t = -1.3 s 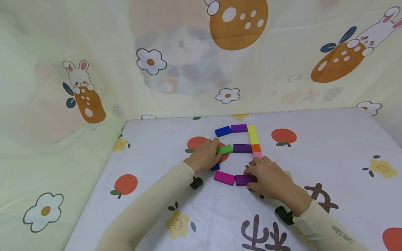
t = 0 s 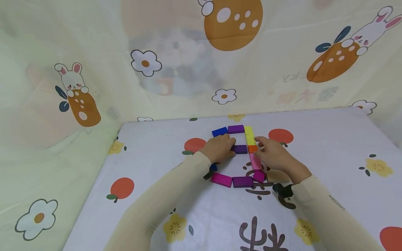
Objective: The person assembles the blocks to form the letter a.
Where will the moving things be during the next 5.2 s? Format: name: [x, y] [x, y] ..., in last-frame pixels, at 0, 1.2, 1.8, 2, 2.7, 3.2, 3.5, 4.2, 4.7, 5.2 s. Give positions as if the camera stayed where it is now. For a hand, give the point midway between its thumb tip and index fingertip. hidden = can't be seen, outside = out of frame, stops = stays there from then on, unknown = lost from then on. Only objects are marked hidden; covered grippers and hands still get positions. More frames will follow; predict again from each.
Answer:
left hand: [240, 150] [240, 149] [227, 180] [227, 179] [233, 178] [242, 181] [242, 181] [252, 180] stops
right hand: [258, 145] [260, 151] [249, 182] [249, 181] [258, 174] [265, 177] [265, 178] [265, 172] [265, 172] [271, 176]

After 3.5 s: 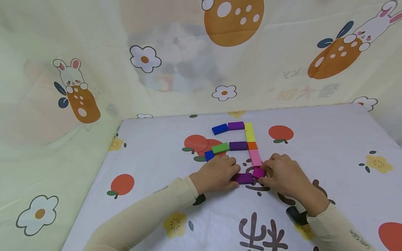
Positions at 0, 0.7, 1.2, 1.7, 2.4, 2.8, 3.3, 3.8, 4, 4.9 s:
left hand: [242, 178] [252, 177] [255, 176] [254, 177] [259, 176] [261, 174] [256, 162] [234, 127] stops
right hand: [265, 175] [265, 169] [265, 169] [271, 173] [273, 173] [274, 173] [274, 170] [262, 141] [257, 138] [256, 135]

